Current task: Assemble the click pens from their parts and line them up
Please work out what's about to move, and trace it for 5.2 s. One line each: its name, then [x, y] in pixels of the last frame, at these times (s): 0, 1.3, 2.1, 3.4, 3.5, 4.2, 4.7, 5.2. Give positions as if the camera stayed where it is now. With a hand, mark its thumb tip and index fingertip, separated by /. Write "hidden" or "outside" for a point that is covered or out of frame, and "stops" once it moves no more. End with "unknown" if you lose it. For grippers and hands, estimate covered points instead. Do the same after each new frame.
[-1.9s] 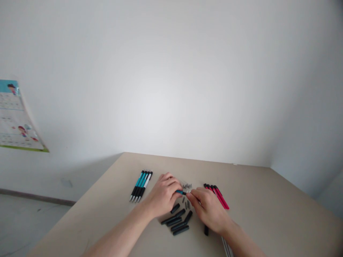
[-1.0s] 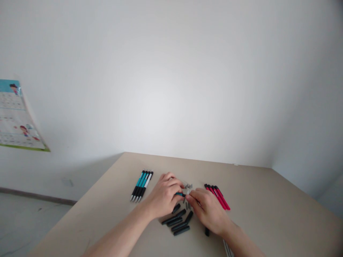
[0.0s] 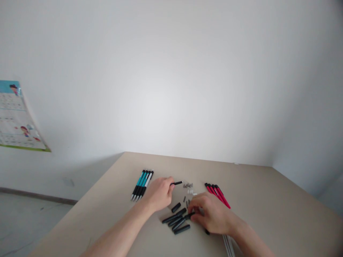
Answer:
teal click pen: [173, 184] [171, 194] [172, 193] [175, 190] [175, 190] [176, 190] [178, 193] [174, 185]
black rubber pen grip: [190, 215] [190, 205] [187, 207] [191, 188] [191, 188] [191, 190] [194, 193] [194, 188]
left hand: [172, 185]/[173, 189] [177, 197]/[174, 196] [176, 198]/[177, 197] [180, 192]/[183, 191] [179, 193]/[184, 189] [179, 194]/[183, 191] [185, 194]/[180, 198] [182, 187]/[174, 192]
right hand: [196, 216]/[190, 217] [195, 211]/[193, 210] [192, 211]/[189, 210] [192, 188]/[193, 188] [192, 188]/[193, 187] [190, 192]/[189, 191] [190, 192]/[191, 199] [194, 185]/[195, 198]

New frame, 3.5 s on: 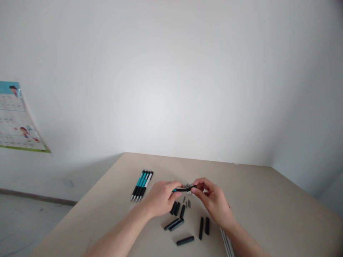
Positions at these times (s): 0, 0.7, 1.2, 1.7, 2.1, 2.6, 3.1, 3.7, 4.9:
black rubber pen grip: [191, 188] [191, 190] [194, 194] [194, 188] [196, 182] [195, 186] [191, 188] [187, 187] [182, 187]
left hand: [179, 193]/[184, 189] [179, 194]/[183, 191] [185, 194]/[180, 198] [182, 187]/[175, 193] [179, 187]/[176, 194] [180, 188]/[176, 195] [179, 189]/[176, 195] [179, 189]/[179, 193] [179, 188]/[179, 192]
right hand: [192, 188]/[193, 188] [190, 192]/[189, 192] [190, 192]/[191, 199] [194, 185]/[195, 199] [194, 184]/[193, 183] [193, 186]/[193, 186] [190, 189]/[189, 187] [193, 188]/[191, 188] [200, 188]/[194, 185]

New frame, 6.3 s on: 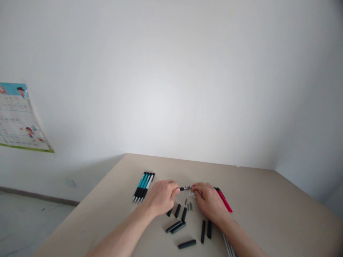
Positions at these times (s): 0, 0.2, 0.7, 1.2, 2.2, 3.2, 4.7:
left hand: [177, 188]/[175, 195] [177, 188]/[175, 195] [177, 189]/[175, 195] [178, 189]/[176, 195] [180, 192]/[179, 196] [181, 195]/[180, 199] [182, 191]/[182, 195]
right hand: [197, 191]/[190, 192] [198, 191]/[191, 192] [199, 187]/[193, 187] [191, 187]/[189, 188] [189, 192]/[187, 196] [189, 193]/[190, 202] [191, 189]/[194, 201]

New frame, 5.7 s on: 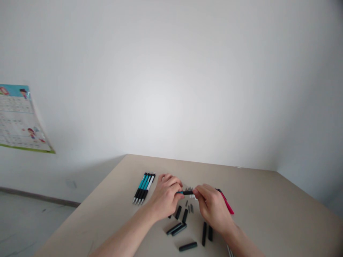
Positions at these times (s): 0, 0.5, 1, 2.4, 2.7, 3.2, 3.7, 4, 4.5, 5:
teal click pen: [181, 193] [179, 190] [181, 191] [184, 194] [184, 196] [184, 195] [170, 180] [141, 167] [142, 174] [142, 175]
black rubber pen grip: [188, 193] [187, 191] [188, 192] [185, 209] [184, 208] [184, 208] [171, 190] hidden hidden hidden
silver pen tip: hidden hidden hidden [186, 224] [186, 225] [184, 223] [172, 200] hidden hidden hidden
left hand: [183, 194]/[182, 195] [181, 191]/[180, 191] [180, 190]/[182, 193] [183, 191]/[187, 183] [183, 190]/[188, 182] [184, 190]/[185, 174] [171, 173]/[170, 178] [140, 170]/[139, 173] [140, 176]/[138, 179] [138, 178]/[138, 179]
right hand: [195, 189]/[199, 202] [195, 189]/[198, 203] [196, 190]/[200, 203] [185, 217]/[194, 223] [185, 217]/[194, 223] [184, 216]/[193, 223] [186, 204]/[189, 213] [189, 199]/[189, 206] [189, 199]/[189, 208] [189, 200]/[189, 209]

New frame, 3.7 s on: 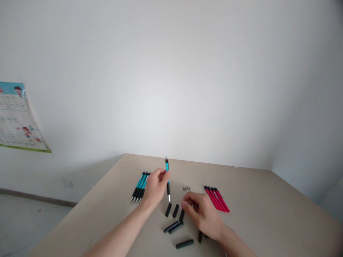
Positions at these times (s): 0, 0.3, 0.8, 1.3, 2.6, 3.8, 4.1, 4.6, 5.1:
teal click pen: [168, 178] [138, 166] [140, 173] [139, 174] [141, 176] [136, 183] stops
black rubber pen grip: [168, 189] hidden hidden hidden hidden hidden [131, 193] stops
silver pen tip: [169, 198] hidden hidden hidden hidden hidden [127, 199] stops
red pen barrel: [223, 199] [223, 199] [223, 199] [223, 199] [223, 199] hidden hidden [219, 191] [190, 195]
left hand: [168, 172]/[168, 177] [138, 170]/[137, 172] [138, 175]/[136, 178] [136, 177]/[136, 178] [138, 177]/[138, 179] [149, 181]/[142, 175] [165, 179]/[167, 173] [176, 190]/[178, 192] [183, 195]/[188, 191]
right hand: [183, 203]/[186, 211] [186, 198]/[186, 204] [186, 198]/[186, 206] [186, 199]/[186, 207] [186, 199]/[186, 208] [200, 187]/[199, 193] [223, 187]/[221, 191] [220, 188]/[222, 195] [186, 194]/[182, 194]

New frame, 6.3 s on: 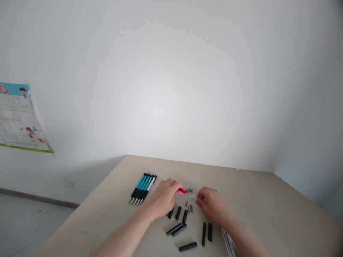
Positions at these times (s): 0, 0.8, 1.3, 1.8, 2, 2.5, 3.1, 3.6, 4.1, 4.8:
red pen barrel: [181, 191] [183, 192] [184, 192] [180, 186] [180, 186] [181, 187] [187, 199] [178, 189] [181, 193] hidden
small white plastic pen part: [197, 198] [190, 190] [190, 192] hidden hidden hidden hidden hidden hidden hidden
white ink refill: [226, 242] [226, 242] [226, 242] [226, 242] [225, 240] [230, 240] [206, 221] [193, 189] [189, 195] [186, 193]
left hand: [179, 191]/[182, 194] [181, 193]/[186, 196] [183, 195]/[188, 196] [179, 189]/[186, 187] [179, 189]/[185, 187] [179, 189]/[185, 189] [189, 199]/[192, 203] [180, 188]/[182, 191] [186, 195]/[188, 197] [180, 191]/[181, 198]
right hand: [200, 198]/[198, 201] [193, 191]/[189, 190] [191, 194]/[187, 194] [220, 209]/[223, 215] [222, 219]/[226, 220] [220, 212]/[220, 215] [189, 200]/[191, 208] [203, 189]/[205, 201] [194, 193]/[197, 210] [195, 212]/[192, 209]

